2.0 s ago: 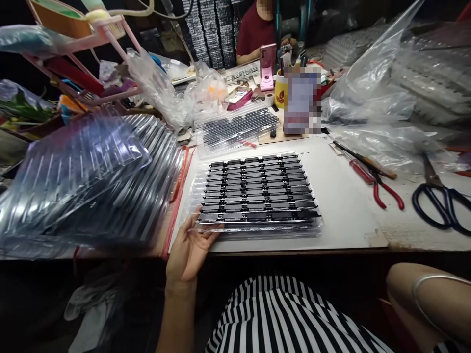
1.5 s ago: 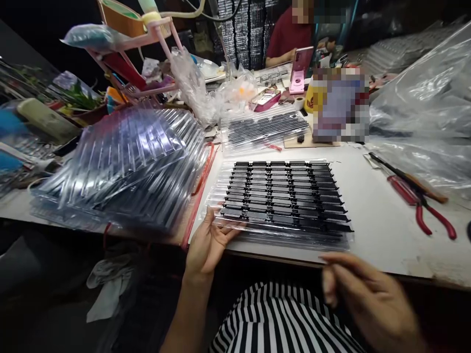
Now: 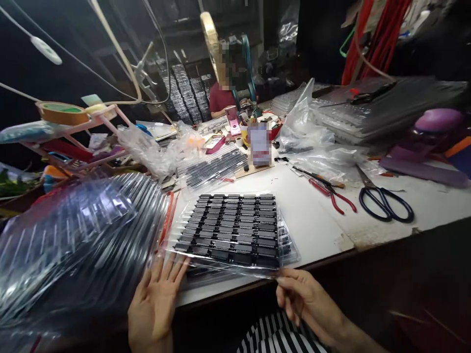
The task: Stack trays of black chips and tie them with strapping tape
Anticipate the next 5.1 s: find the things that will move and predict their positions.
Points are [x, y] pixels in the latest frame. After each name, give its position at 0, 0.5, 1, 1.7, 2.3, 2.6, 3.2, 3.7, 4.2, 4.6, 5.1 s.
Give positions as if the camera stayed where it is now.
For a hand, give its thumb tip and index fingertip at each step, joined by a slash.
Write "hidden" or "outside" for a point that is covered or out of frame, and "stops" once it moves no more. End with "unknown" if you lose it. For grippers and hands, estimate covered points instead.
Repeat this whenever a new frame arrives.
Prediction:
clear tray of black chips: [231, 231] [229, 229] [226, 247] [237, 231] [226, 240] [229, 239] [233, 239] [232, 236] [230, 234] [227, 235] [241, 236]
left hand: [159, 266]/[162, 249] [200, 282]/[187, 264] [206, 225]/[201, 208] [164, 254]/[163, 241] [172, 249]/[171, 238] [172, 249]/[173, 238] [172, 232]/[175, 223] [160, 242]/[159, 227] [161, 241]/[160, 227] [162, 239]/[162, 226] [167, 241]/[171, 230]
right hand: [278, 272]/[278, 287] [273, 197]/[266, 192] [258, 297]/[241, 272] [298, 213]/[294, 205] [261, 227]/[265, 202] [258, 218]/[263, 195] [277, 209]/[272, 197] [278, 208]/[275, 194] [281, 208]/[278, 194] [284, 208]/[278, 193] [282, 212]/[279, 197]

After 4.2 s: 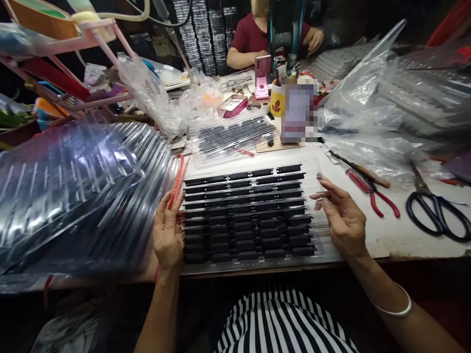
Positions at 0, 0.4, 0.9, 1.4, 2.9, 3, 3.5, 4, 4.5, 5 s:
clear tray of black chips: [249, 215] [245, 216] [257, 218] [253, 215] [260, 224] [257, 218] [251, 214] [267, 237] [230, 186] [246, 221]
clear ribbed plastic tray lid: [63, 176] [63, 176] [63, 176] [63, 176] [262, 214] [259, 206] [251, 208] [265, 229] [223, 172] [245, 214]
left hand: [172, 210]/[171, 193] [173, 208]/[173, 193] [178, 210]/[182, 198] [181, 238]/[183, 217] [183, 225]/[185, 216] [185, 219]/[185, 203] [197, 213]/[195, 195] [192, 268]/[205, 238] [148, 211]/[162, 204] [190, 203]/[188, 198]
right hand: [323, 200]/[322, 182] [325, 200]/[322, 182] [315, 203]/[315, 185] [315, 213]/[307, 195] [319, 200]/[313, 182] unknown

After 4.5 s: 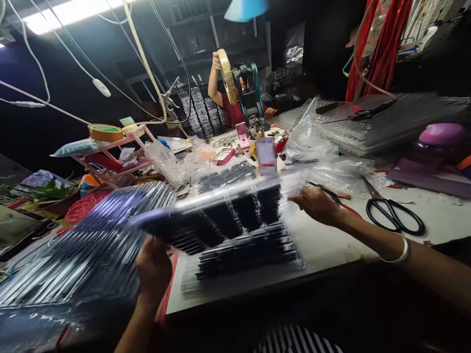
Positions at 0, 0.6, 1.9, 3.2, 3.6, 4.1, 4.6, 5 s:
clear tray of black chips: [217, 216] [238, 246] [238, 240] stops
clear ribbed plastic tray lid: [217, 208] [241, 243] [245, 210] [276, 137] [246, 147] [180, 142] [193, 167] [193, 178]
left hand: [161, 242]/[171, 237] [192, 237]/[191, 235] [165, 245]/[176, 240] [215, 193]/[220, 180] [202, 212]/[203, 208] [148, 231]/[147, 229] [155, 236]/[158, 232] [157, 240]/[160, 236]
right hand: [290, 198]/[287, 201] [286, 217]/[285, 208] [295, 200]/[290, 187] [275, 201]/[287, 190] [299, 181]/[295, 179] [267, 201]/[267, 201] stops

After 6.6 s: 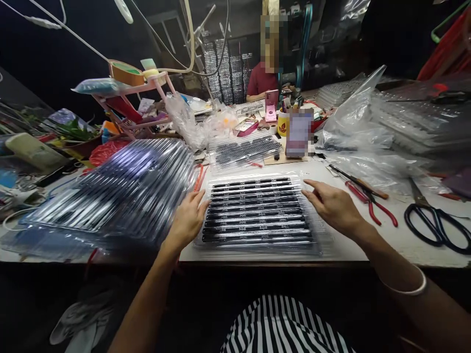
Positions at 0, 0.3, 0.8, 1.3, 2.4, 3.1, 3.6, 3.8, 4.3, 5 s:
clear tray of black chips: [255, 214] [255, 214] [255, 214] [274, 233] [257, 217] [259, 213] stops
clear ribbed plastic tray lid: [255, 209] [255, 210] [255, 211] [276, 230] [256, 213] [262, 214] [259, 211] stops
left hand: [209, 200]/[207, 191] [245, 208]/[235, 188] [228, 212]/[227, 194] [207, 261]/[221, 234] unknown
right hand: [302, 190]/[302, 179] [270, 220]/[267, 193] [275, 210]/[271, 190] unknown

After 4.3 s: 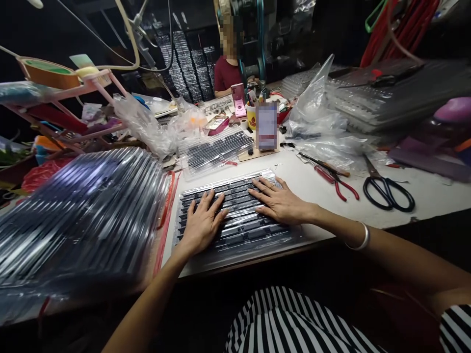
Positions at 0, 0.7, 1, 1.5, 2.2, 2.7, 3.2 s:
clear tray of black chips: [235, 216] [235, 216] [235, 216] [235, 216] [251, 216] [326, 257] [408, 288]
clear ribbed plastic tray lid: [235, 213] [235, 213] [235, 213] [235, 213] [248, 212] [310, 251] [369, 271]
left hand: [227, 211]/[225, 194] [206, 207]/[200, 192] [206, 207]/[200, 192] [247, 214]/[240, 191] [200, 205]/[198, 193] [259, 197]/[254, 187] [430, 302]/[384, 262]
right hand: [255, 208]/[249, 189] [242, 205]/[234, 190] [252, 203]/[245, 187] [264, 201]/[254, 193] [301, 207]/[301, 189] [384, 278]/[371, 265] [428, 281]/[392, 270]

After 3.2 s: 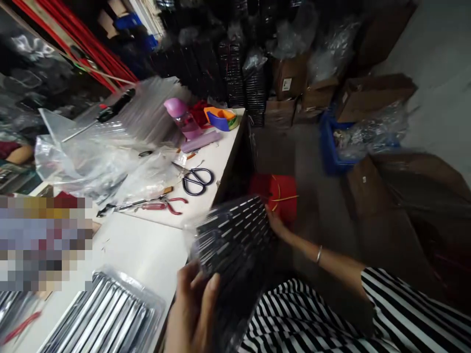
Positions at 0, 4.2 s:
clear tray of black chips: [232, 257] [271, 196]
clear ribbed plastic tray lid: [232, 253] [271, 195]
left hand: [228, 270]/[214, 255] [256, 194]/[251, 190]
right hand: [263, 204]/[258, 211] [287, 198]/[291, 193]

